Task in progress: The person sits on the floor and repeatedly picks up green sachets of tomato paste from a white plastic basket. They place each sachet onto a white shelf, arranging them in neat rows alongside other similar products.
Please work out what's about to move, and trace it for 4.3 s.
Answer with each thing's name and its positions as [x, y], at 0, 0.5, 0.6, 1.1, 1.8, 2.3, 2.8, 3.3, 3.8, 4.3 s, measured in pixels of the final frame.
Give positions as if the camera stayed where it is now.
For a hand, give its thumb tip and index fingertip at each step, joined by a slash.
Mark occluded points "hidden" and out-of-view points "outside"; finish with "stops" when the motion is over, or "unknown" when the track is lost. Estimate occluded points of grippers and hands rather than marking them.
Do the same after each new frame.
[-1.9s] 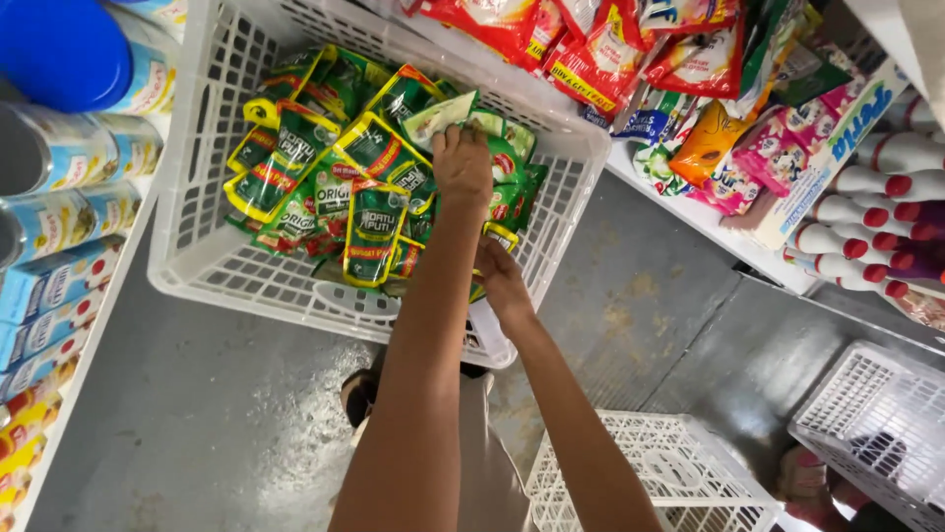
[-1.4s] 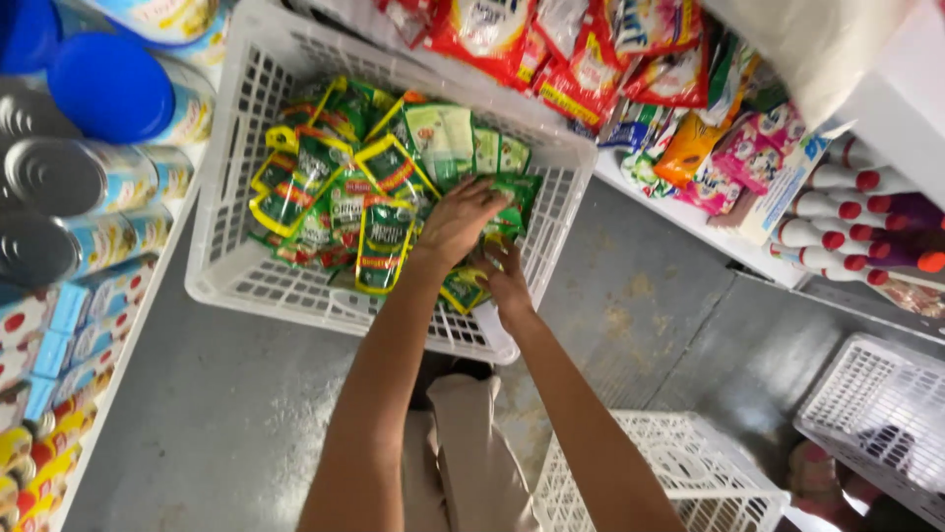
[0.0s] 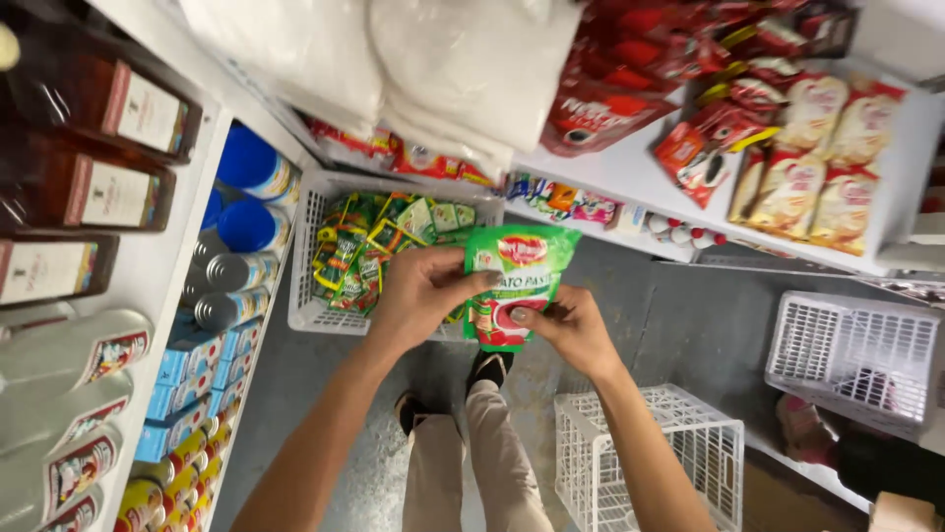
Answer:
green tomato paste pouch: [514, 285] outside outside outside outside outside outside outside outside outside
left hand: [491, 284]/[491, 278] outside outside outside outside outside outside outside outside outside
right hand: [518, 317]/[512, 302] [936, 334]/[917, 298] outside outside outside outside outside outside outside outside

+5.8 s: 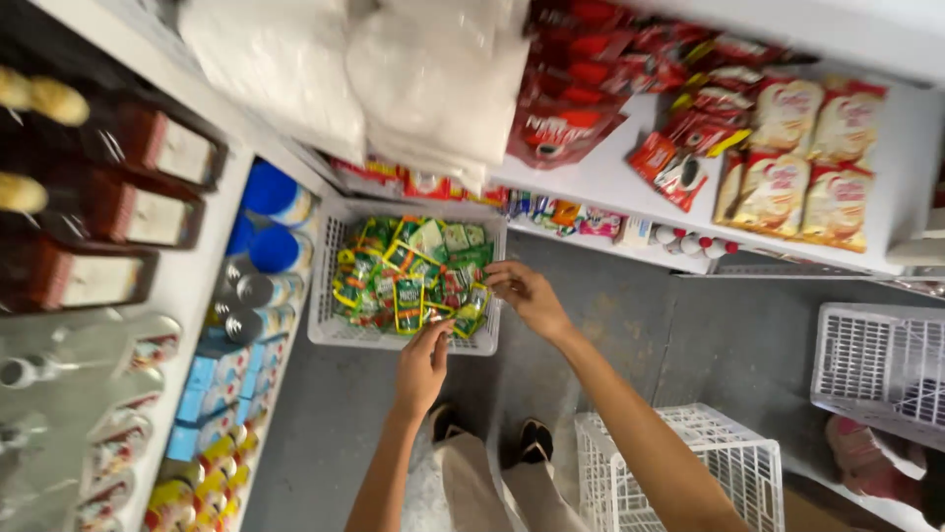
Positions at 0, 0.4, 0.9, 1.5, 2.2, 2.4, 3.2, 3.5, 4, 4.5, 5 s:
green tomato paste pouch: hidden hidden [472, 288] [490, 296] [499, 297] [499, 296] [504, 279] [519, 279] [517, 303] [548, 316] [625, 334]
white plastic basket of sachets: [409, 276] [409, 276] [458, 274] [484, 290] [491, 290] [490, 290] [501, 309] stops
left hand: [445, 339]/[451, 322] [465, 329]/[464, 311] [463, 293]/[465, 290] [486, 292]/[474, 289] [487, 291]/[487, 277] [485, 290]/[481, 277] [484, 292]/[476, 277] [504, 307]/[496, 285] [516, 284]/[513, 280] [545, 304]/[539, 290] [607, 321]/[606, 313]
right hand: [495, 290]/[487, 271] [495, 308]/[501, 302] [505, 309]/[510, 306] [530, 321]/[531, 316] [533, 326]/[534, 321] [533, 325]/[533, 319] [521, 300]/[527, 280] [537, 273]/[524, 273] [530, 292]/[521, 299] [558, 292]/[553, 292] [642, 305]/[635, 296]

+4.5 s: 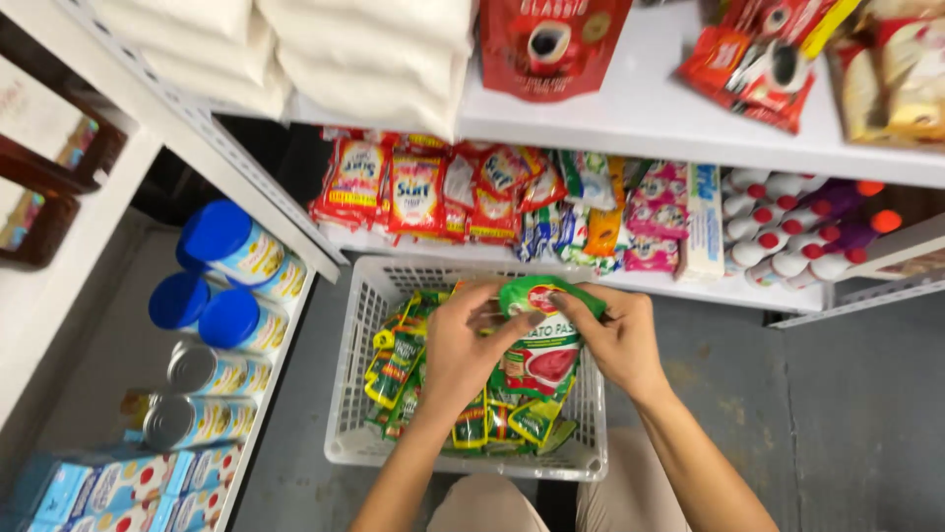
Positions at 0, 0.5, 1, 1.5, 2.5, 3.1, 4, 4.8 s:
green tomato paste pouch: [542, 335] [685, 288] hidden hidden hidden hidden hidden hidden
left hand: [530, 313]/[519, 292] [628, 260]/[626, 251] unknown
right hand: [561, 298]/[556, 303] [717, 226]/[694, 219] outside unknown

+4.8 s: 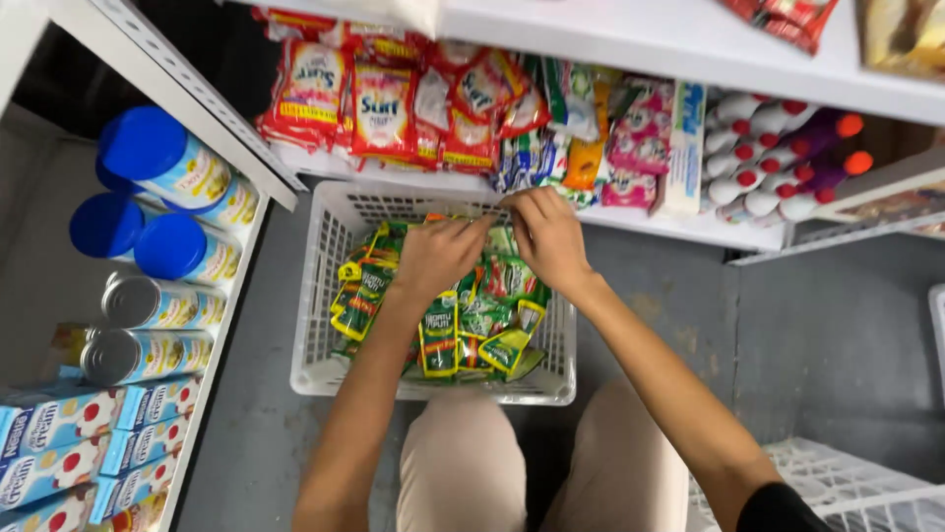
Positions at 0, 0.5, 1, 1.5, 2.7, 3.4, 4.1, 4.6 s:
green tomato paste pouch: hidden hidden [508, 280] [506, 290] [524, 264] [538, 228] outside hidden
left hand: [479, 243]/[486, 225] [464, 291]/[438, 256] [454, 268]/[443, 263] [420, 258]/[403, 249] [527, 288]/[524, 269] [548, 289]/[539, 264] outside unknown
right hand: [518, 220]/[509, 207] [495, 315]/[500, 270] [501, 372]/[485, 372] [523, 312]/[518, 262] [509, 227]/[514, 219] [568, 238]/[563, 239] outside unknown

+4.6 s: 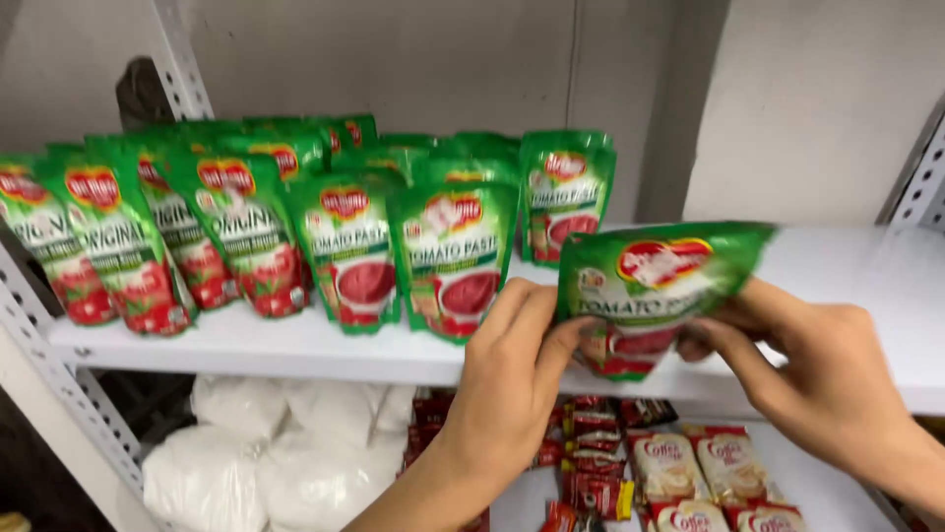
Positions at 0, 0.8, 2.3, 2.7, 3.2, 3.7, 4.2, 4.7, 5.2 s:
green tomato paste pouch: [650, 296] [591, 238] [528, 233] stops
left hand: [578, 327]/[575, 302] [609, 324]/[584, 284] [576, 513]/[581, 493] outside outside outside outside outside outside
right hand: [703, 330]/[691, 303] [628, 256]/[620, 252] [616, 495]/[613, 474] outside outside outside outside outside outside

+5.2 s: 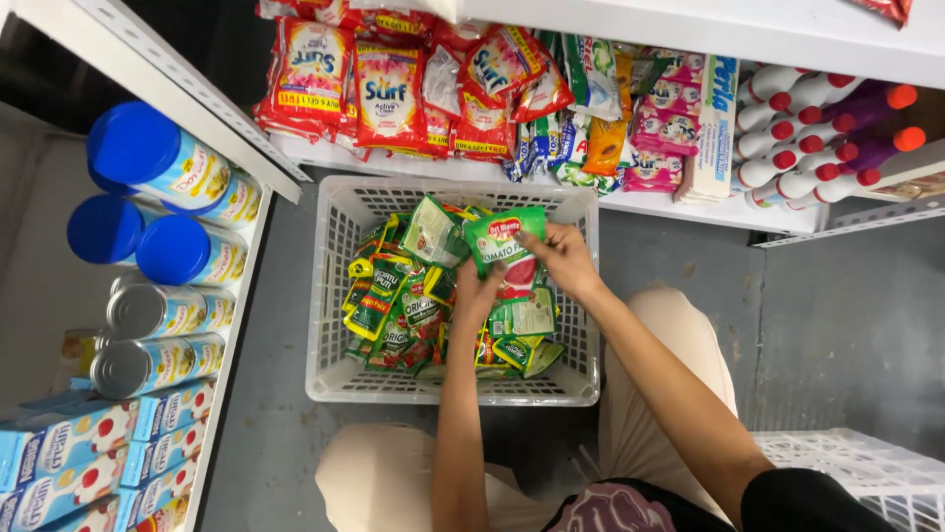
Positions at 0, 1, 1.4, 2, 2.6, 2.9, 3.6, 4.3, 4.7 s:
green tomato paste pouch: [505, 254] [550, 301] outside hidden hidden hidden hidden hidden hidden
left hand: [506, 263]/[502, 250] [505, 285]/[494, 270] [692, 321]/[665, 261] unknown
right hand: [518, 236]/[515, 246] [574, 286]/[559, 263] outside unknown

